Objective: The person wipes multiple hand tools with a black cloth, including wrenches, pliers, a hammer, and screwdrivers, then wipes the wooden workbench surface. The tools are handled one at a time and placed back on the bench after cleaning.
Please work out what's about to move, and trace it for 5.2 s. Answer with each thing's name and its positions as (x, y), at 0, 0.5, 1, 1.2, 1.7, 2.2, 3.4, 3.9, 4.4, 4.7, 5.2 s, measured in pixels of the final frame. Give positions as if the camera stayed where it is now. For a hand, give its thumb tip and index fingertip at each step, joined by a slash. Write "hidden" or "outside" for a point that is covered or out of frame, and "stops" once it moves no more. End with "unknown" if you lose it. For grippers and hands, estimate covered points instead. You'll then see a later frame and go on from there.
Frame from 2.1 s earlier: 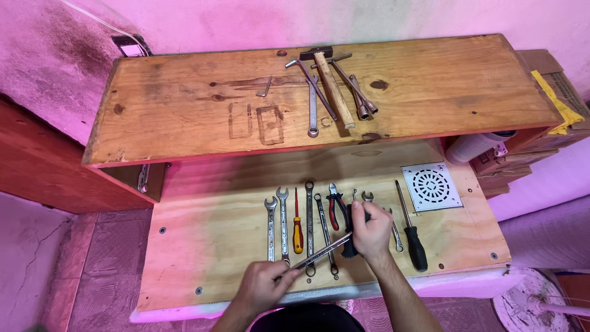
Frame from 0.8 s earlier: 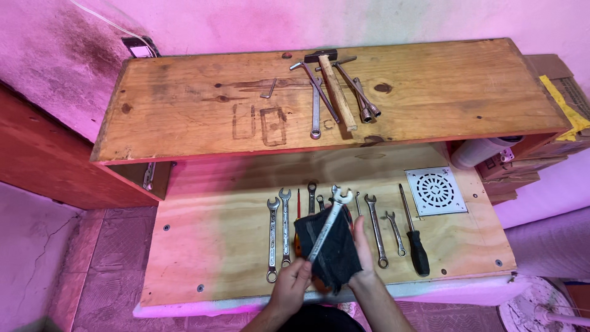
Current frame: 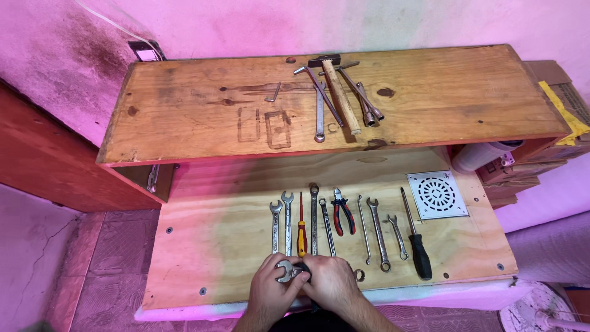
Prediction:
black cloth: (302, 270) (297, 287) (315, 281) (339, 267) (304, 280) (314, 285) (365, 267) (382, 261) (398, 255) (403, 255) (393, 223)
large combination wrench: (318, 272) (274, 281) (270, 270) (291, 270) (280, 247) (271, 236) (267, 231) hidden hidden hidden (264, 236)
small combination wrench: (320, 113) (320, 113) (320, 113) (320, 113) (320, 113) (320, 113) (320, 113) (324, 105) (307, 107) (303, 112) (374, 227)
left hand: (306, 274)/(301, 265) (258, 271)/(262, 250) (238, 258)/(256, 251) (259, 273)/(277, 265) (267, 223)/(279, 221) (277, 234)/(267, 210) (283, 222)/(281, 213) (325, 134)/(318, 127) (307, 126)/(295, 123) (302, 132)/(290, 126) (367, 248)/(364, 243)
right hand: (303, 278)/(306, 268) (284, 294)/(299, 292) (293, 291)/(313, 285) (336, 255)/(340, 261) (293, 282)/(308, 283) (304, 287)/(322, 288) (363, 254)/(355, 253) unknown

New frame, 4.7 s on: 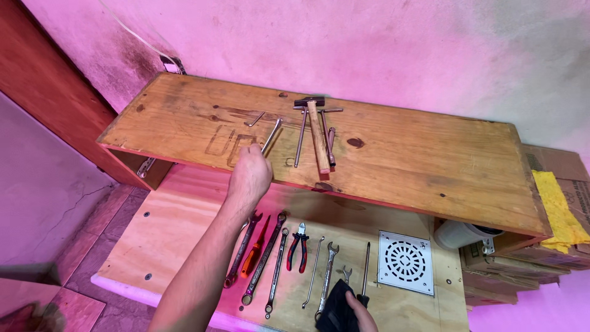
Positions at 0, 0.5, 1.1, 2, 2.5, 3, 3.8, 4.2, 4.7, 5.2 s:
black cloth: (339, 309) (321, 269) (273, 278) (274, 273) (282, 283) (271, 297) (305, 277) (275, 291) (223, 296) (254, 307)
small combination wrench: (269, 140) (305, 266) (257, 290) (261, 289) (279, 285) (267, 294) (277, 303) (249, 287) (215, 266) (211, 239)
left hand: (262, 157)/(258, 150) (291, 285)/(295, 280) (248, 299)/(239, 306) (251, 300)/(246, 313) (269, 310)/(271, 310) (268, 286)/(262, 285) (257, 310)/(258, 313) (232, 274)/(236, 272) (216, 256)/(224, 248) (214, 239)/(219, 224)
right hand: (348, 291)/(334, 289) (363, 256)/(320, 242) (271, 261)/(277, 279) (291, 255)/(282, 267) (280, 268)/(281, 274) (272, 306)/(276, 295) (301, 268)/(312, 286) (270, 281)/(276, 287) (215, 297)/(229, 301) (248, 301)/(257, 307)

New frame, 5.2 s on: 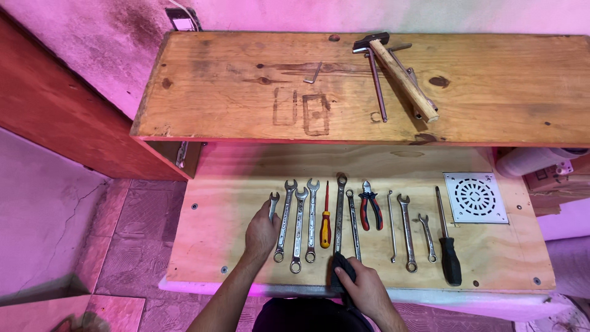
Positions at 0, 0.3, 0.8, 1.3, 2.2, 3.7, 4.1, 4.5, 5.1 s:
black cloth: (343, 274) (351, 278) (362, 269) (391, 259) hidden (402, 233) (388, 239) (385, 242) (404, 239)
wooden-handled hammer: (401, 77) (401, 77) (401, 77) (401, 77) (401, 77) (360, 264) (344, 260) (341, 259) (358, 253)
left hand: (274, 217)/(273, 200) (278, 211)/(274, 201) (291, 213)/(290, 214) (359, 149)/(393, 152) (405, 111)/(402, 108) (333, 280)/(324, 281) (314, 271)/(303, 272) (309, 268)/(294, 267) (320, 267)/(312, 271)
right hand: (337, 270)/(344, 273) (347, 269)/(349, 272) (360, 258)/(361, 265) (390, 252)/(384, 248) unknown

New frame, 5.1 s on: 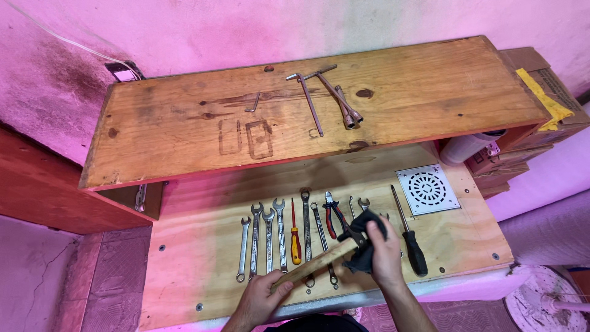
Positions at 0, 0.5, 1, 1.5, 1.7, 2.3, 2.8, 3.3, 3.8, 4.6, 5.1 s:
black cloth: (364, 240) (351, 257) (317, 258) (357, 245) (345, 266) (331, 288) (315, 293) (323, 291) (328, 261) (323, 252) (319, 263)
wooden-handled hammer: (321, 261) (354, 247) (367, 251) (309, 252) (303, 262) (278, 247) (232, 259) stops
left hand: (291, 283)/(286, 289) (334, 287)/(328, 286) (327, 261)/(314, 256) (261, 243)/(263, 243) (253, 239)/(260, 248) (254, 245)/(250, 225) (237, 246)/(227, 226) (238, 239)/(232, 227) (306, 269)/(309, 245) (318, 247)/(322, 239) (311, 257)/(316, 249)
right hand: (367, 226)/(364, 219) (354, 225)/(352, 229) (325, 266)/(327, 262) (352, 254)/(366, 246) (331, 276)/(352, 265) (319, 258)/(316, 269) (302, 286)/(310, 286) (312, 284)/(315, 287) (337, 249)/(331, 245) (355, 174)/(355, 167) (351, 110)/(361, 133)

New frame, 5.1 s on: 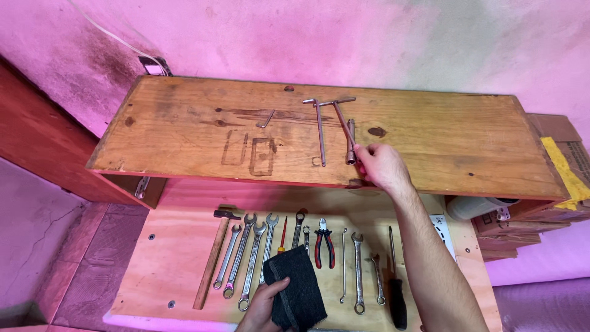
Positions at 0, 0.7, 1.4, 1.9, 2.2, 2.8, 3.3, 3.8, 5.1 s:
black cloth: (295, 289) (291, 282) (279, 264) (284, 294) (279, 285) (304, 273) (318, 275) (313, 285) (264, 279)
T-handle socket wrench: (347, 131) (372, 127) (323, 275) (322, 304) (312, 292) (313, 281) (314, 270) (317, 286) (296, 304)
left hand: (288, 280)/(296, 273) (280, 272)/(293, 265) (245, 243)/(286, 243) (292, 276)/(283, 285) (264, 256)/(284, 254) (302, 284)/(307, 265) (285, 268)/(324, 262) (317, 289)/(317, 287) (279, 281)/(259, 279)
right hand: (357, 145)/(363, 169) (393, 147)/(389, 159) (357, 305)/(352, 309) (346, 323)/(361, 330) (344, 320)/outside (330, 314)/(326, 331) (329, 303)/(326, 317) (347, 298)/(346, 282) (317, 318)/outside

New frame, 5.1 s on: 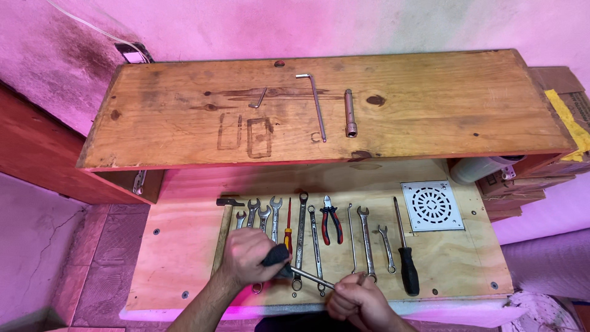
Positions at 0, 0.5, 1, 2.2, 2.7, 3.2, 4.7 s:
black cloth: (277, 257) (285, 270) (307, 277) (333, 294) (349, 245) (355, 240) (324, 280)
T-handle socket wrench: (312, 278) (317, 281) (336, 242) (415, 223) (417, 229) stops
left hand: (292, 257)/(272, 257) (297, 275)/(275, 269) (310, 265)/(310, 271) (330, 275)/(334, 276) (333, 241)/(345, 227) (337, 241)/(333, 227) (329, 254)/(341, 231)
right hand: (333, 289)/(357, 309) (334, 291)/(357, 305) (368, 268)/(356, 237) (413, 228)/(413, 229) (382, 249)/(379, 226) (384, 234)/(373, 228) (357, 282)/(348, 239)

